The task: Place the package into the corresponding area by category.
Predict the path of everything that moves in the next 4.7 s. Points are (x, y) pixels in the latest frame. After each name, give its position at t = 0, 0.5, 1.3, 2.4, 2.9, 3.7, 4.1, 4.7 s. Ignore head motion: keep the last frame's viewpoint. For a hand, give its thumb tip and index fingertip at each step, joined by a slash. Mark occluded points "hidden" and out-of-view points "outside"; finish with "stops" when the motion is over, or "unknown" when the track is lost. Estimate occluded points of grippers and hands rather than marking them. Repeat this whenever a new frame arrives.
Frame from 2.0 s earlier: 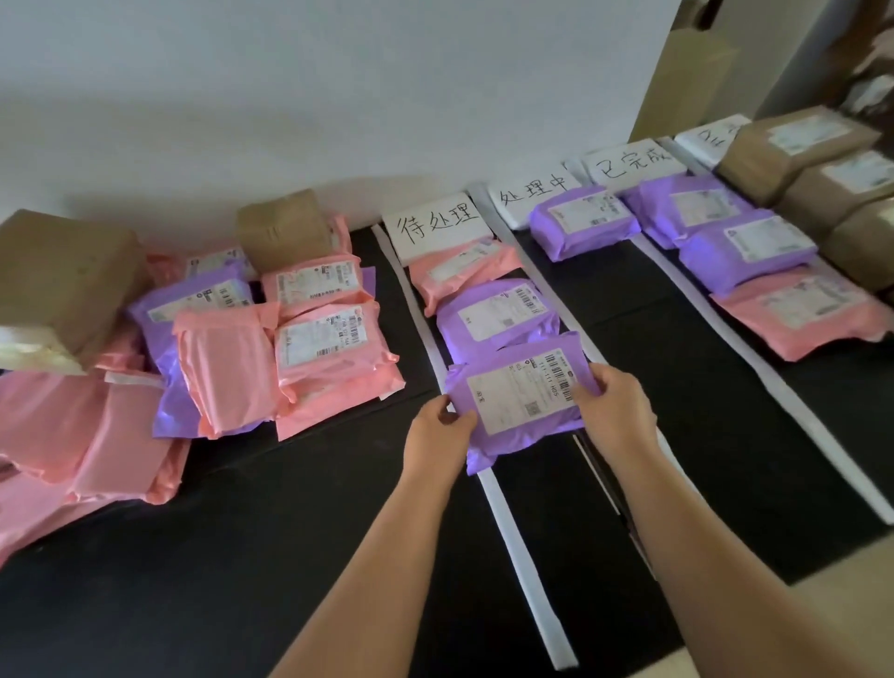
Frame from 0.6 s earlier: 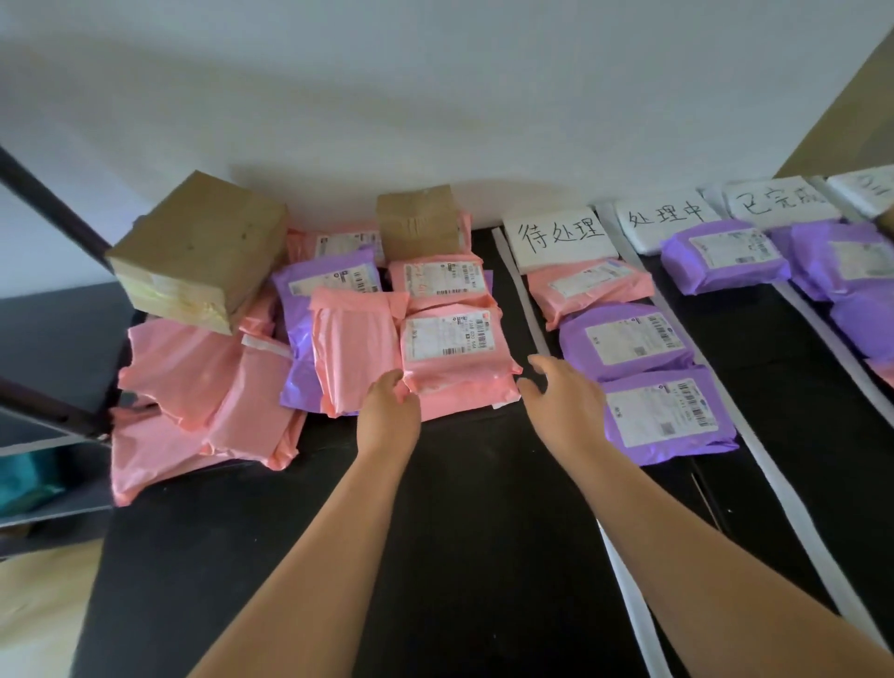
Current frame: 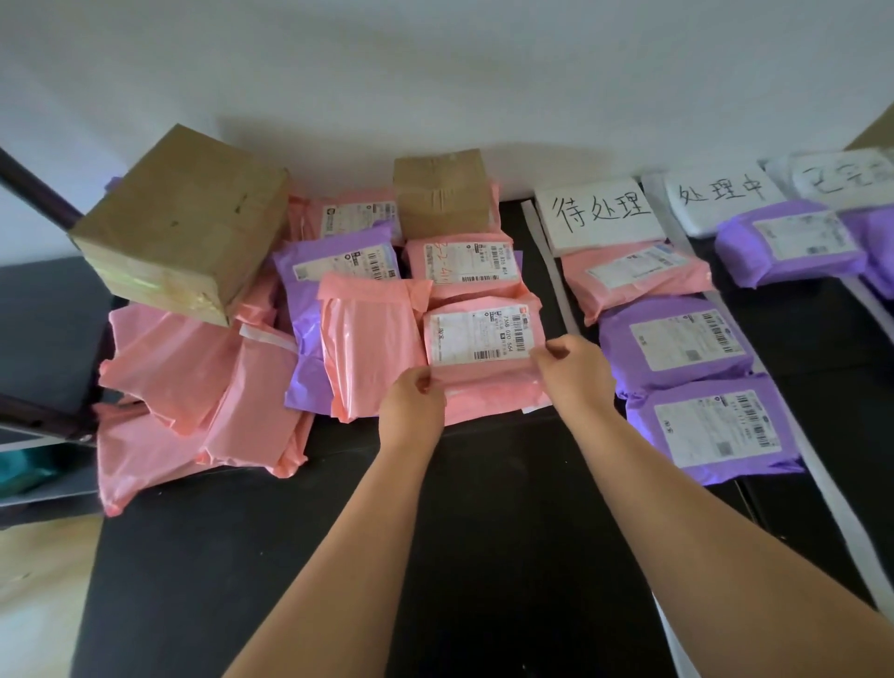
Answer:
thick pink mailer with red writing on its side: (482, 343) (533, 359) (660, 590) hidden outside outside outside (481, 654)
left hand: (431, 386)/(437, 373) (463, 407)/(458, 395) (594, 585)/(593, 566) unknown
right hand: (542, 347)/(542, 350) (634, 350)/(620, 351) outside unknown

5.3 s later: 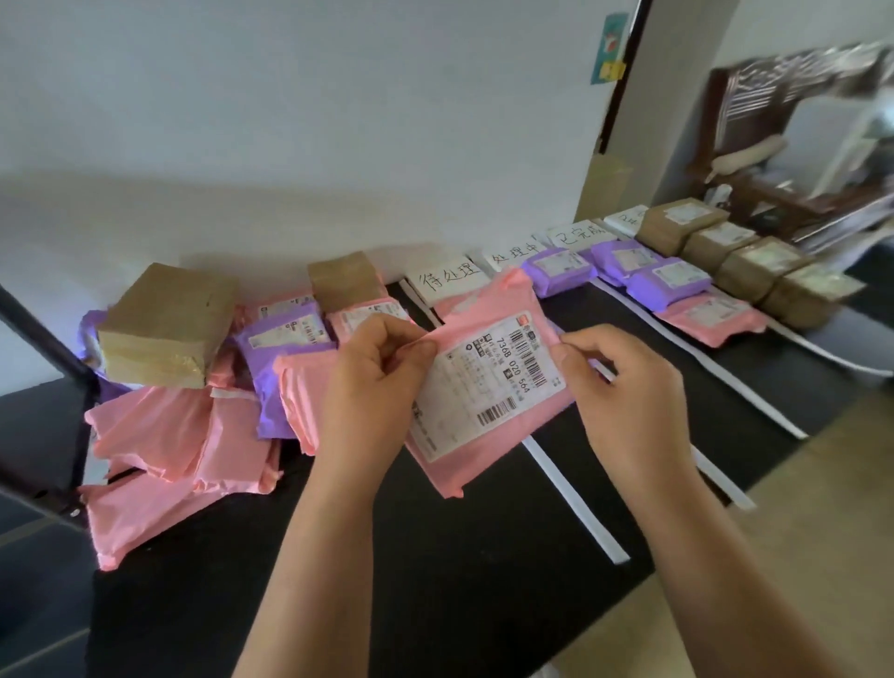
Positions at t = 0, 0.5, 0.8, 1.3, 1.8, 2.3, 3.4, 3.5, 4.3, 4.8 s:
thick pink mailer with red writing on its side: (482, 380) (715, 379) (838, 382) (743, 345) (670, 315) (596, 303) (588, 296) stops
left hand: (428, 339)/(431, 341) (666, 327)/(629, 320) (864, 374)/(825, 383) (752, 350)/(732, 337) (667, 316)/(654, 313) (608, 307)/(601, 299) (601, 319)/(574, 308) (586, 336)/(567, 324) (436, 475)/(414, 458) (338, 467)/(316, 448)
right hand: (558, 352)/(553, 348) (870, 360)/(865, 370) outside (866, 338)/(848, 332) (735, 306)/(726, 297) (645, 289)/(632, 285) (646, 285)/(638, 272) (634, 293)/(626, 281) (496, 397)/(482, 380) (402, 411)/(398, 394)

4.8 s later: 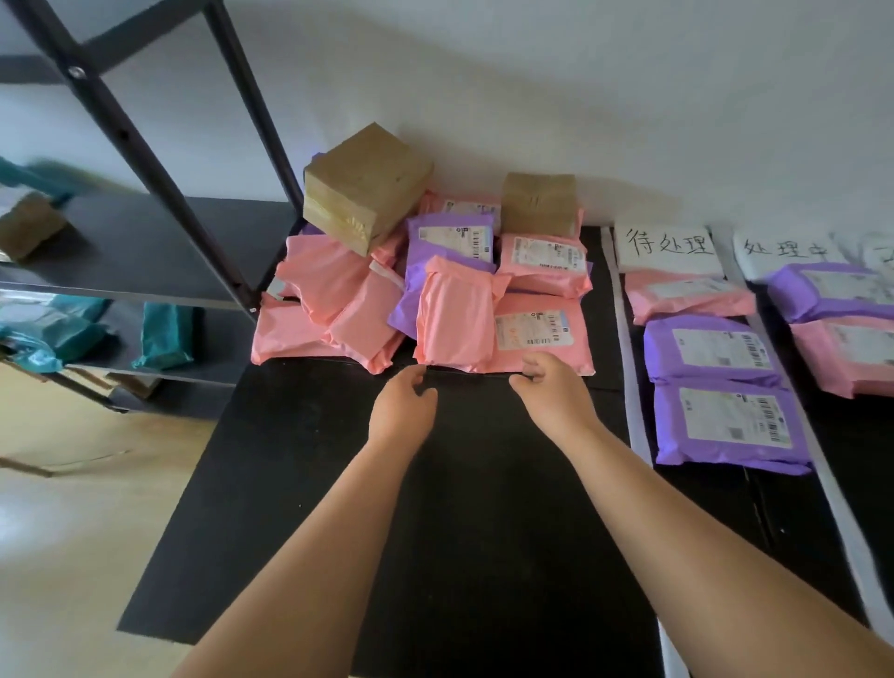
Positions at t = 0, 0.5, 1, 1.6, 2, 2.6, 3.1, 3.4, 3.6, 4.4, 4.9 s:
wrinkled pink mailer with white label: (458, 313) (462, 318) (462, 321) (512, 352) (566, 361) (578, 365) (568, 362) (604, 341) (587, 355) (576, 370) (585, 385)
left hand: (426, 390)/(419, 360) (419, 360)/(427, 359) (432, 330)/(434, 317) (477, 290)/(482, 301) (493, 263)/(502, 273) (528, 271)/(538, 294) (498, 272)/(519, 284) (549, 315)/(548, 330) (541, 322)/(535, 347) (520, 352)/(528, 354) (519, 366)/(533, 357)
right hand: (514, 372)/(521, 351) (477, 356)/(484, 345) (477, 337)/(496, 317) (554, 348)/(581, 315) (641, 327)/(636, 339) (698, 310)/(682, 326) (661, 346)/(647, 353) (718, 314)/(719, 329) (711, 319)/(687, 364) (646, 394)/(648, 366) (690, 381)/(706, 335)

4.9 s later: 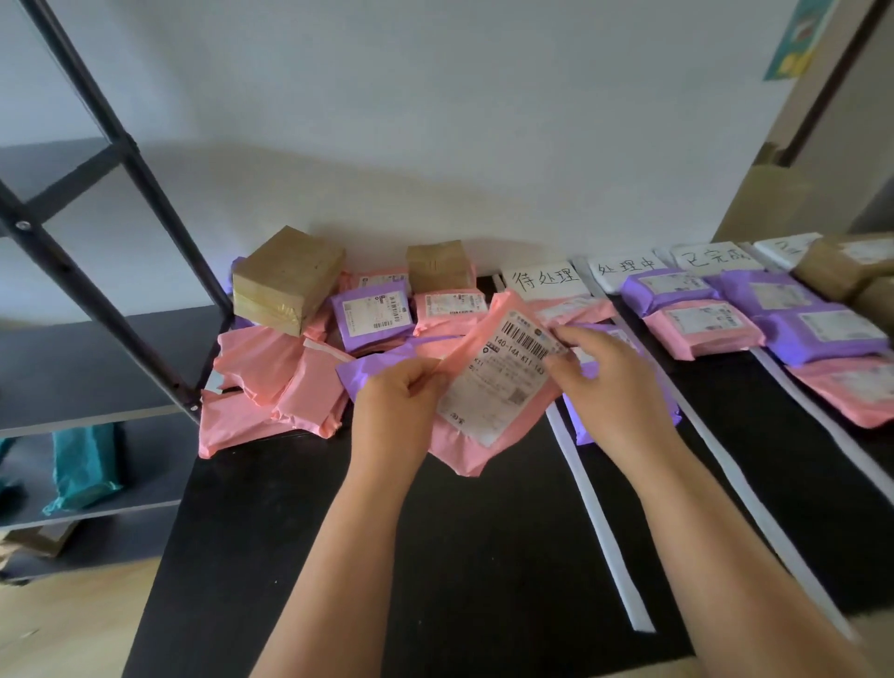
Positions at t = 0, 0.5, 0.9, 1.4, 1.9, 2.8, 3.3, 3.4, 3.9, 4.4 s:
wrinkled pink mailer with white label: (493, 382) (558, 409) (612, 346) (602, 326) (603, 329) (594, 338) stops
thin purple mailer with yellow-marked label: (372, 369) (372, 369) (372, 369) (372, 369) (372, 369) (372, 369) (386, 389) (386, 389) (430, 381) (487, 355)
left hand: (440, 374)/(448, 366) (500, 376)/(493, 353) (565, 364)/(550, 357) (568, 348)/(565, 340) (560, 355)/(543, 338) (365, 427)/(350, 407) (365, 414)/(359, 401) (366, 403)/(363, 397) (384, 355)/(392, 378) (438, 336)/(434, 333)
right hand: (550, 353)/(553, 323) (621, 391)/(618, 389) (672, 342)/(672, 342) (649, 326)/(640, 322) (645, 330)/(646, 316) (438, 392)/(441, 383) (421, 406)/(426, 395) (422, 407)/(423, 391) (468, 363)/(471, 361) (557, 302)/(566, 288)

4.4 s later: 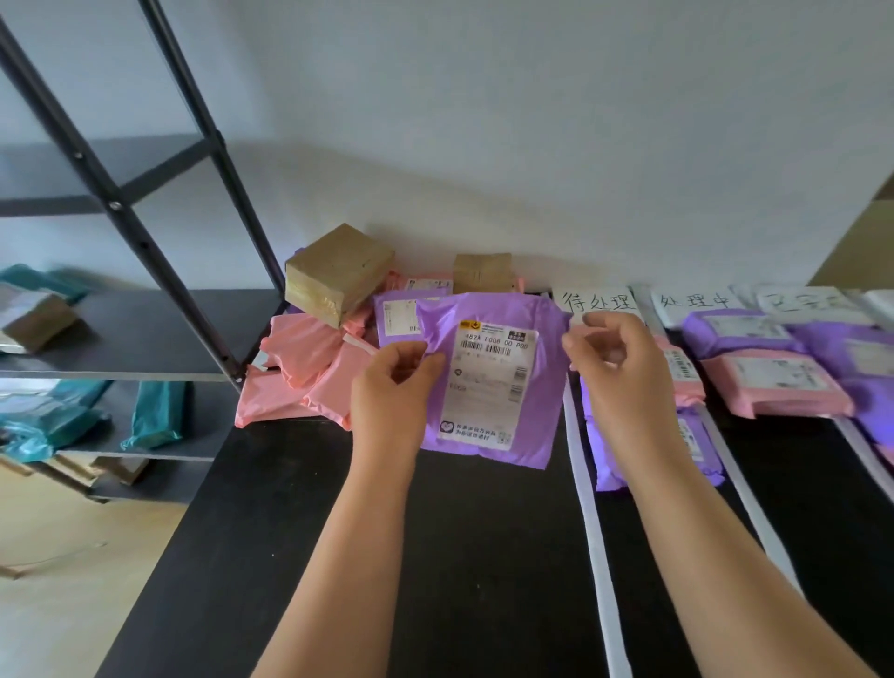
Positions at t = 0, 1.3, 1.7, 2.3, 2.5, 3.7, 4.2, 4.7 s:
thin purple mailer with yellow-marked label: (492, 377) (548, 383) (505, 356) (516, 354) (517, 366) (480, 404) (485, 423) (486, 431)
left hand: (436, 352)/(433, 347) (485, 365)/(479, 367) (441, 337)/(452, 360) (447, 359)/(454, 355) (454, 381)/(469, 371) (384, 283)/(399, 335) (367, 269)/(398, 330) (408, 281)/(419, 341)
right hand: (565, 334)/(578, 321) (624, 325)/(624, 331) (589, 344)/(593, 358) (602, 373)/(610, 366) (619, 370)/(628, 352) (568, 296)/(580, 275) (612, 287)/(600, 293) (607, 315)/(611, 267)

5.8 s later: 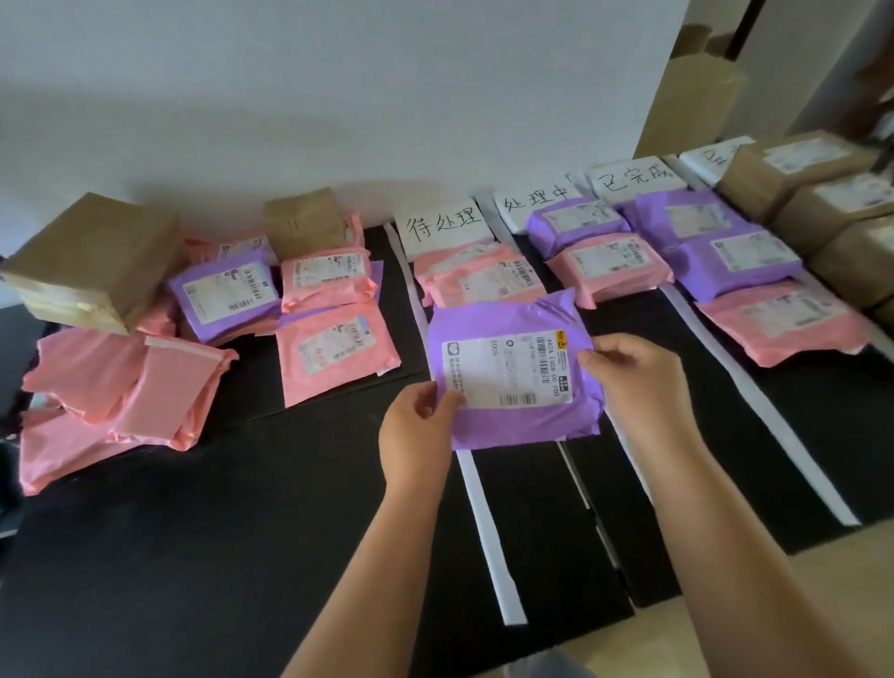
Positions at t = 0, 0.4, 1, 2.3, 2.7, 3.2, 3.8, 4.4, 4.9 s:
flat pink mailer marked 3-4520: (335, 350) (335, 350) (335, 350) (335, 350) (333, 353) (314, 382) (304, 418) (300, 400) (284, 413)
left hand: (452, 388)/(438, 380) (468, 385)/(463, 383) (457, 385)/(444, 369) (286, 407)/(280, 382) (291, 414)/(295, 387) (250, 386)/(253, 359) (201, 407)/(201, 390) (127, 415)/(159, 420) (56, 437)/(106, 468)
right hand: (583, 357)/(580, 355) (559, 339)/(563, 330) (542, 354)/(555, 332) (358, 365)/(378, 353) (375, 352)/(390, 350) (357, 357)/(350, 351) (346, 365)/(342, 358) (355, 401)/(385, 363) (357, 394)/(355, 393)

